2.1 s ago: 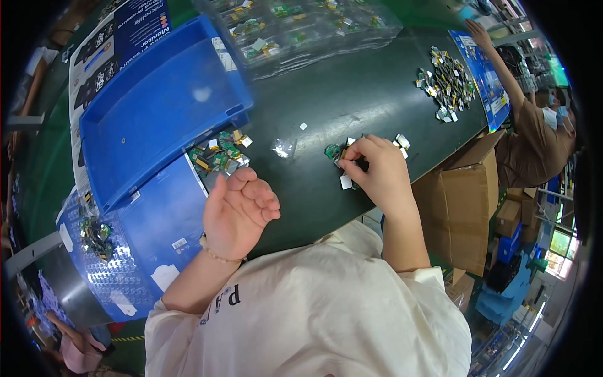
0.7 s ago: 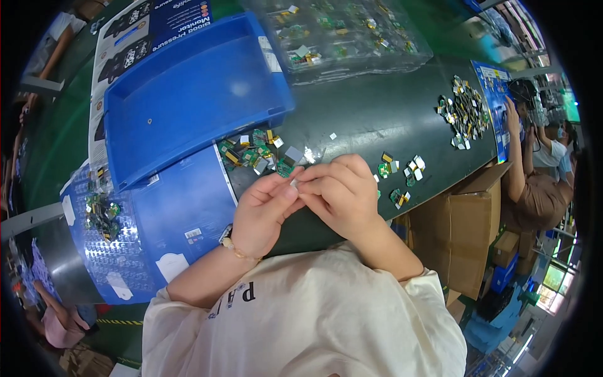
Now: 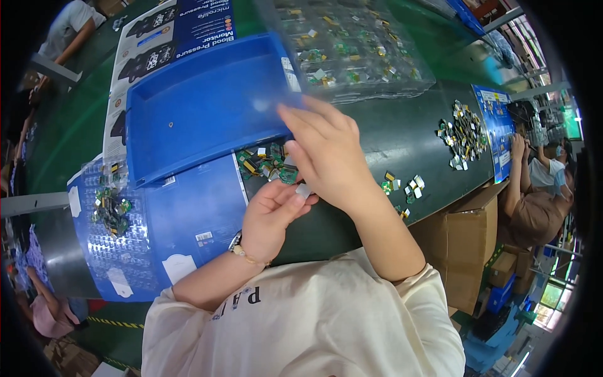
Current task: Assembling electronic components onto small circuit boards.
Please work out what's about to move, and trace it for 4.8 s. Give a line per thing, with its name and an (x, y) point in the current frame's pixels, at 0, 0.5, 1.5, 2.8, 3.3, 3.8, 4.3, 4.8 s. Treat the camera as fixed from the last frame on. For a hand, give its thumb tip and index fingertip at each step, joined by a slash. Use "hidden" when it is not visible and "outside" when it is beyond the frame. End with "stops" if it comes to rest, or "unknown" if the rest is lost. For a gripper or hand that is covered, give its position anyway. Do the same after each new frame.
small green circuit board with display: (291, 178) (298, 197) (326, 206) (329, 204) (327, 205) (326, 205) (324, 205) (317, 196)
left hand: (299, 197)/(303, 181) (309, 207)/(314, 186) (311, 212)/(314, 200) (307, 205)/(318, 202) (307, 204)/(317, 200) (307, 204)/(317, 200) (307, 205)/(315, 203) (306, 208)/(311, 204)
right hand: (299, 143)/(286, 119) (314, 201)/(308, 191) (328, 218)/(334, 216) (330, 210)/(333, 207) (329, 210)/(336, 207) (329, 209)/(336, 205) (326, 210)/(339, 205) (321, 206)/(325, 187)

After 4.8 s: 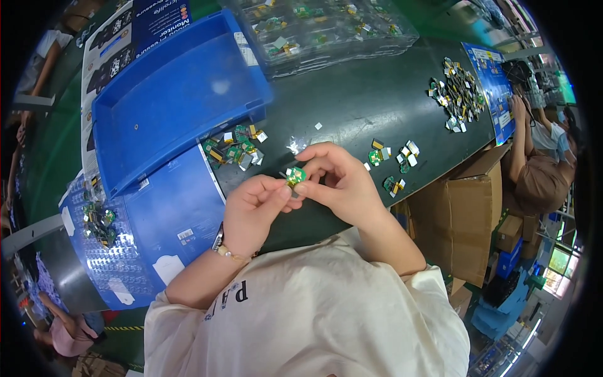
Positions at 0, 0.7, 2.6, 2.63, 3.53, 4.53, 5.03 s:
small green circuit board with display: (295, 176) (288, 169) (279, 169) (279, 169) (256, 155) hidden hidden
small green circuit board with display: hidden hidden hidden hidden hidden (404, 151) (285, 165)
left hand: (284, 191)/(290, 186) (274, 182)/(282, 169) (272, 187)/(278, 170) (272, 187)/(278, 170) (255, 170)/(265, 154) (254, 170)/(293, 196) (291, 176)/(312, 179)
right hand: (300, 187)/(301, 166) (302, 178)/(305, 171) (301, 186)/(300, 176) (301, 187)/(300, 178) (307, 149)/(312, 143) (385, 151)/(393, 149) (299, 177)/(304, 177)

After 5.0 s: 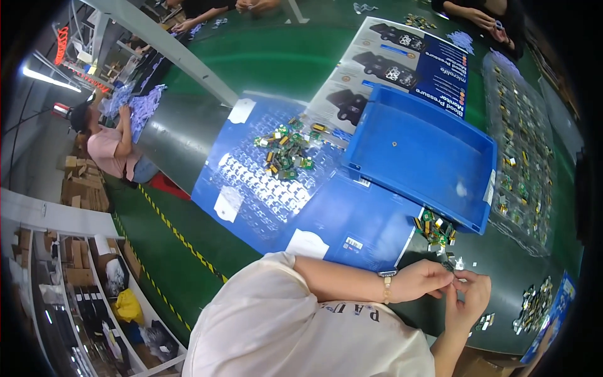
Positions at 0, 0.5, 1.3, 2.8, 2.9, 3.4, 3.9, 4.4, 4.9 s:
small green circuit board with display: (449, 269) (452, 264) (451, 267) (458, 304) (458, 304) hidden hidden hidden hidden
left hand: (449, 279)/(451, 289) (445, 260)/(455, 256) (437, 278)/(446, 271) (403, 299)/(427, 280) (420, 310)/(445, 293) (435, 313)/(451, 306) (457, 316)/(465, 312) (452, 311)/(466, 304) (439, 304)/(450, 300)
right hand: (452, 283)/(459, 286) (453, 294)/(450, 276) (469, 275)/(467, 258) (399, 324)/(402, 301) (402, 329)/(408, 305) (412, 327)/(433, 301) (440, 307)/(451, 285) (428, 304)/(436, 287) (440, 302)/(444, 289)

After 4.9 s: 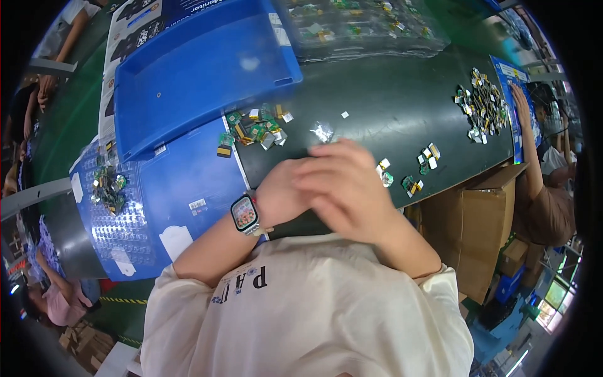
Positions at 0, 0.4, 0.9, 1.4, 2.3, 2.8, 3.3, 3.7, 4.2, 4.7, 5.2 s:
small green circuit board with display: hidden (343, 180) (340, 173) (345, 177) (338, 168) (334, 169) (329, 158) (324, 151) (328, 158) (281, 122) (269, 118)
left hand: (334, 194)/(345, 178) (329, 180)/(341, 171) (329, 187)/(338, 173) (318, 177)/(332, 169) (310, 167)/(329, 164) (311, 169)/(324, 168) (313, 167)/(318, 172) (309, 169)/(319, 158) (315, 178)/(319, 164) (272, 139)/(291, 126) (259, 138)/(273, 131)
right hand: (317, 198)/(307, 180) (356, 186)/(353, 172) (346, 184)/(353, 180) (339, 189)/(348, 184) (336, 178)/(350, 177) (334, 176)/(353, 177) (328, 174)/(340, 165) (334, 168)/(342, 161) (335, 167)/(340, 163) (341, 135)/(345, 131) (333, 148)/(337, 118)

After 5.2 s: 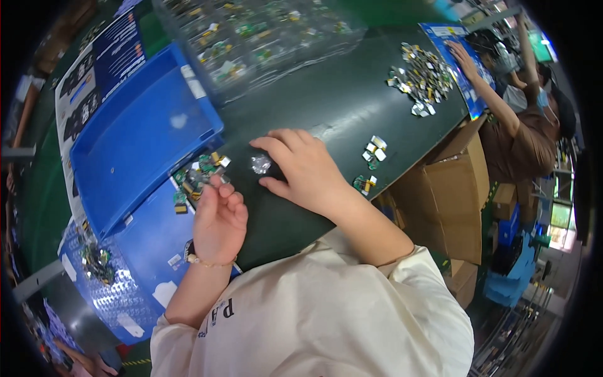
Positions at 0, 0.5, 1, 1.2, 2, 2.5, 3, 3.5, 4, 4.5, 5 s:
small green circuit board with display: hidden (322, 181) (301, 179) (299, 176) (258, 186) (245, 183) (233, 181) (236, 167) (252, 178) (257, 187) (262, 181)
left hand: (205, 188)/(215, 179) (262, 223)/(273, 232) (260, 199)/(270, 185) (260, 199)/(272, 189) (255, 200)/(264, 198) (252, 199)/(252, 192) (228, 188)/(233, 174) (242, 191)/(238, 173) (237, 193)/(247, 184) stops
right hand: (275, 176)/(269, 147) (322, 202)/(327, 152) (303, 187)/(301, 168) (303, 185)/(298, 170) (276, 206)/(269, 185) (266, 196)/(255, 178) (237, 175)/(237, 170) (226, 132)/(219, 124) (270, 180)/(263, 175) (266, 191)/(253, 179) (275, 179)/(272, 181)

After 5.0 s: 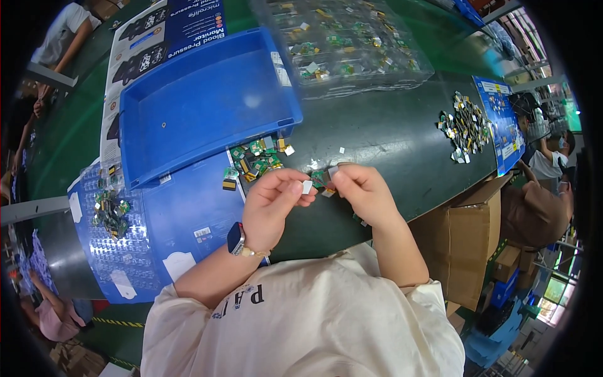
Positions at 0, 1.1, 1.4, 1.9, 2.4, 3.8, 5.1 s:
small green circuit board with display: (318, 180) (329, 199) (329, 192) (329, 188) (325, 186) (318, 186) (315, 182)
left hand: (293, 184)/(303, 179) (307, 198)/(315, 193) (310, 196)/(319, 190) (303, 192)/(316, 188) (299, 188)/(315, 186) (307, 193)/(312, 191) (308, 202)/(312, 191)
right hand: (329, 182)/(324, 183) (330, 207)/(336, 204) (329, 199)/(336, 195) (325, 196)/(331, 197) (324, 193)/(334, 193) (323, 189)/(337, 188) (329, 189)/(335, 184)

